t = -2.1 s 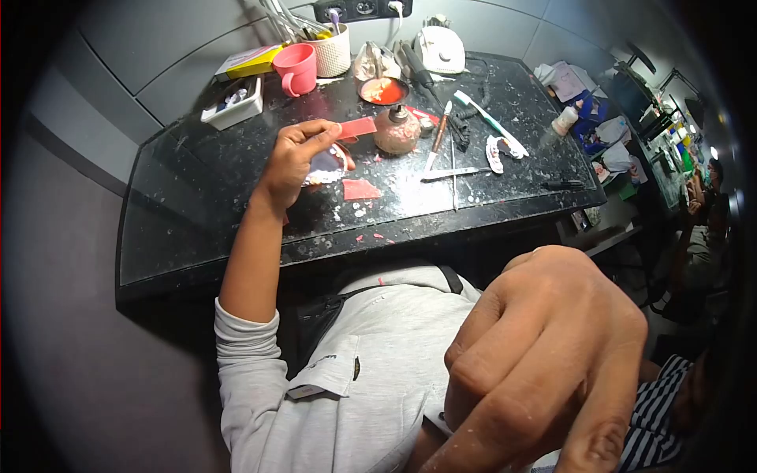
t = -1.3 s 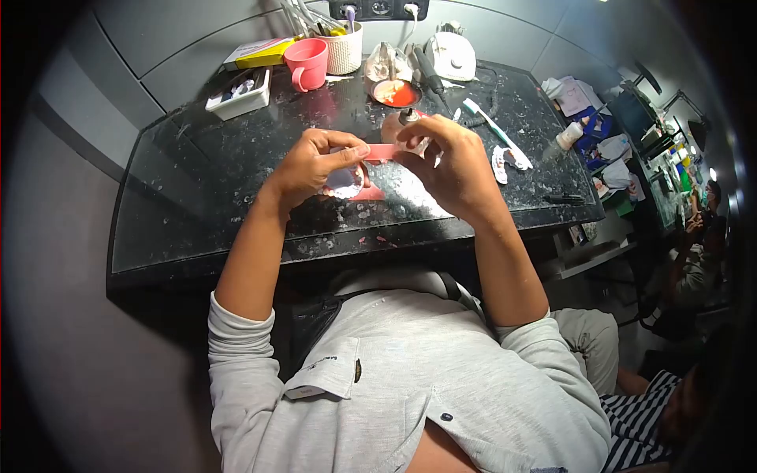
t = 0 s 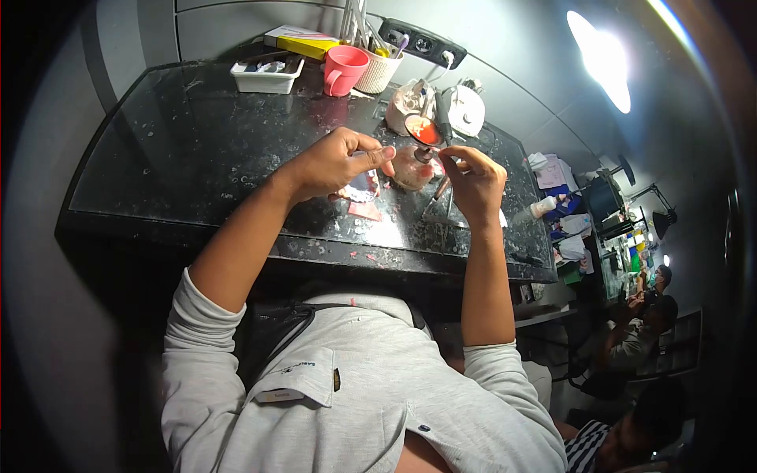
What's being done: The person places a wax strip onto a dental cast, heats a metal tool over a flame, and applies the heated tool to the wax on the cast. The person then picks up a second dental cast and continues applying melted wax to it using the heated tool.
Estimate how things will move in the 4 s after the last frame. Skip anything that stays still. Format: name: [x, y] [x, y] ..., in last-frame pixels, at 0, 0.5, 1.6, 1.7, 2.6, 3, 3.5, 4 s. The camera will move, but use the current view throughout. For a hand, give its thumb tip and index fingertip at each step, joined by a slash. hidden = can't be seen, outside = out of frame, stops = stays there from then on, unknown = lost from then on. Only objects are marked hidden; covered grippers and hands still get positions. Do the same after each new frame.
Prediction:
pink wax strip: [433, 149] [438, 149] [404, 178] [402, 179] [397, 178] [398, 179] [444, 159] [435, 148]
right hand: [445, 153]/[446, 148] [455, 157]/[456, 151] [422, 180]/[423, 183] [418, 181]/[419, 180] [404, 193]/[409, 178] [408, 196]/[415, 185] [459, 172]/[461, 167] [445, 153]/[447, 152]

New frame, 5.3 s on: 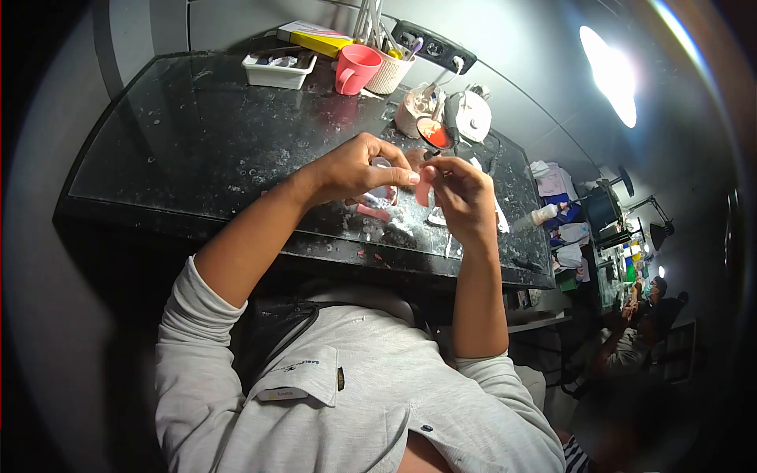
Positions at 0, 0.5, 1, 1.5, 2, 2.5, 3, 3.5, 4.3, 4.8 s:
pink wax strip: [423, 187] [411, 173] [429, 171] [447, 159] [445, 166] [449, 159] [461, 163] [451, 157] [406, 172] [406, 175]
white dental cast: [380, 193] [379, 181] [382, 185] [380, 183] [380, 185] [379, 186] [380, 185] [380, 187] [393, 185] [392, 179]
left hand: [412, 179]/[411, 183] [409, 165]/[406, 167] [412, 169]/[411, 172] [409, 164]/[408, 168] [407, 164]/[407, 169] [406, 164]/[405, 169] [405, 164]/[405, 169] [406, 163]/[407, 168] [398, 149]/[409, 169] [405, 170]/[409, 168]
right hand: [425, 168]/[424, 164] [416, 182]/[419, 170] [440, 177]/[439, 171] [458, 160]/[461, 156] [459, 168]/[457, 167] [460, 150]/[457, 154] [469, 166]/[468, 162] [460, 163]/[463, 157] [421, 175]/[420, 173] [413, 178]/[415, 180]

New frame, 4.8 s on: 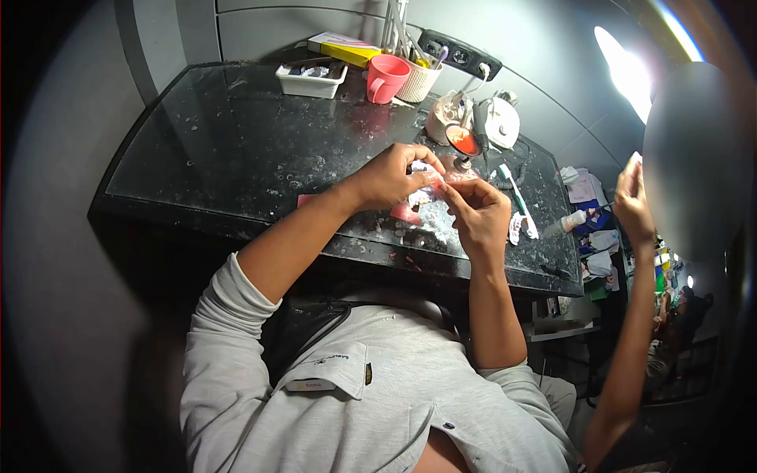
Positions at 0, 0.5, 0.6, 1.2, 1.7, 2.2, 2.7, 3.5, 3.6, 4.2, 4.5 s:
pink wax strip: [436, 181] [443, 183] [442, 184] [444, 197] [434, 203] [436, 204] [437, 202] [448, 217] [446, 218] stops
white dental cast: [423, 184] [429, 192] [430, 195] [432, 198] [424, 203] [425, 204] [426, 202] [436, 217] [435, 217] stops
left hand: [435, 176]/[439, 174] [443, 184]/[447, 174] [439, 187]/[444, 175] [445, 189]/[448, 179] [434, 195]/[437, 184] [437, 195]/[439, 186] [435, 195]/[439, 185] [440, 209]/[449, 197] [437, 211]/[449, 200] [430, 211]/[446, 201] [431, 211]/[445, 200]
right hand: [443, 183]/[445, 186] [437, 185]/[445, 184] [439, 191]/[445, 188] [497, 228]/[495, 222] [553, 244]/[548, 237] [588, 237]/[585, 228] [623, 235]/[623, 224] [645, 230]/[646, 219] [639, 222]/[641, 210] [592, 174]/[592, 160] [622, 188]/[624, 176]

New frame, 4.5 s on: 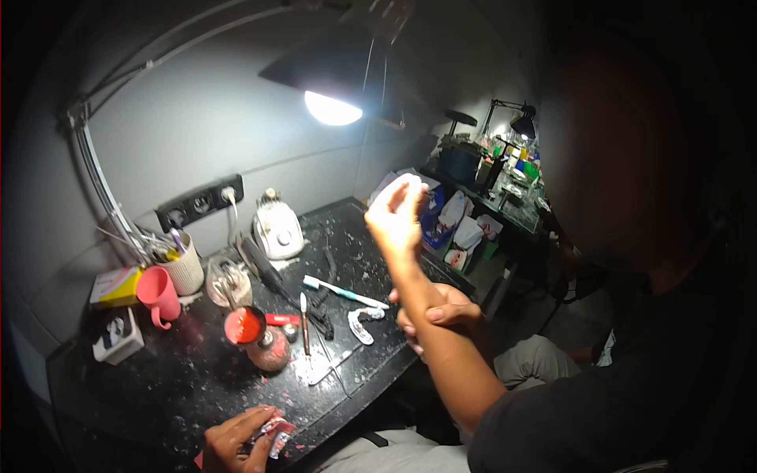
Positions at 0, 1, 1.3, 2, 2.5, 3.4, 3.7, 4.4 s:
pink wax strip: [285, 427] [243, 385] [248, 390] [257, 393] [257, 391] [255, 388] [256, 396] [258, 394]
white dental cast: [277, 436] [240, 398] [242, 402] [249, 402] [257, 402] stops
left hand: [269, 428]/[270, 410] [235, 392]/[233, 373] [241, 392]/[238, 373] [246, 396]/[241, 376] [245, 391]/[245, 375] [246, 388]/[243, 376] [251, 396]/[250, 385] [260, 398]/[255, 387]
right hand: [426, 197]/[418, 184] [252, 348]/[250, 346] [255, 387]/[260, 378] [260, 395]/[260, 383] [264, 394]/[257, 389] [259, 388]/[260, 384] [264, 395]/[265, 393] [266, 393]/[268, 399]

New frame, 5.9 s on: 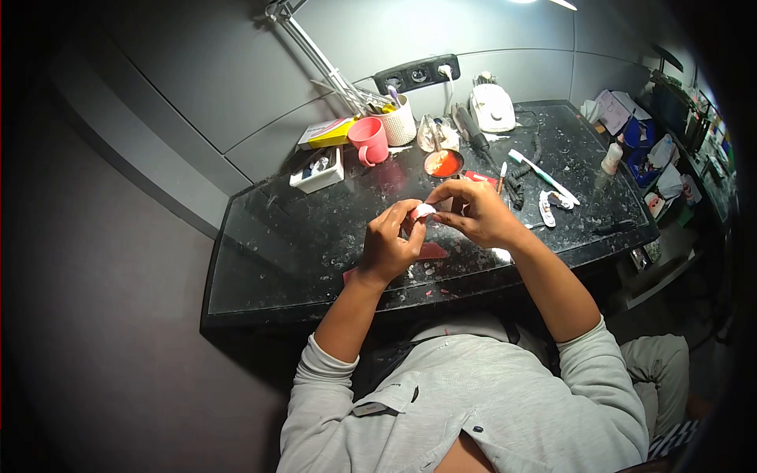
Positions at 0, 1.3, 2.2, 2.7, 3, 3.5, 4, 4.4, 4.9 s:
pink wax strip: [415, 214] [407, 204] [408, 209] [408, 210] [409, 208] [406, 210] [388, 210] hidden hidden
white dental cast: [423, 213] [418, 214] [423, 217] [423, 218] [424, 217] [422, 218] [394, 218] hidden hidden
left hand: [420, 217]/[419, 203] [411, 205]/[409, 197] [414, 209]/[416, 211] [413, 207]/[416, 210] [414, 209]/[416, 208] [412, 207]/[412, 209] [393, 201]/[395, 194] [349, 205]/[362, 201] [335, 198]/[338, 208]

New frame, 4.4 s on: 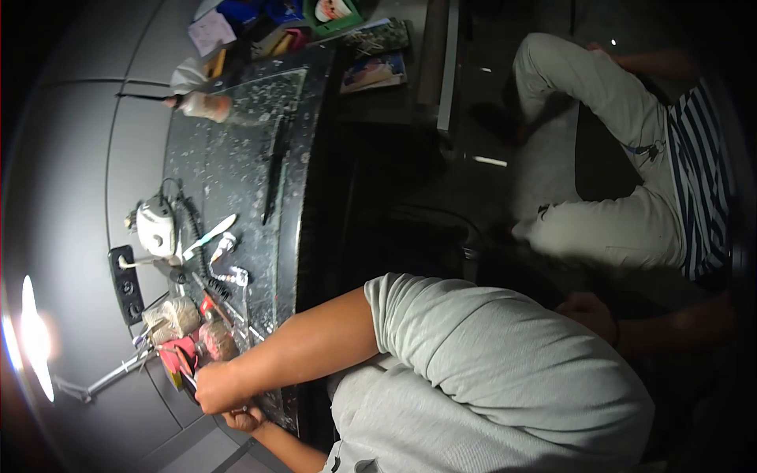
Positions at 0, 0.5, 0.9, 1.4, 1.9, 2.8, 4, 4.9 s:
wax knife with brown handle: [202, 326] [202, 326] [202, 326] [202, 326] [202, 326] [202, 326] hidden [214, 305]
left hand: [221, 400]/[219, 388] [215, 405]/[223, 406] [215, 405]/[221, 403] [216, 396]/[216, 387] [218, 390]/[215, 386] [226, 399]/[218, 391] [233, 400]/[221, 390] [238, 413]/[206, 397]
right hand: [229, 398]/[223, 395] [216, 396]/[213, 398] [218, 392]/[216, 394] [220, 388]/[218, 389] [217, 373]/[211, 373] [212, 402]/[193, 394] [182, 381]/[191, 373] [195, 303]/[199, 292]

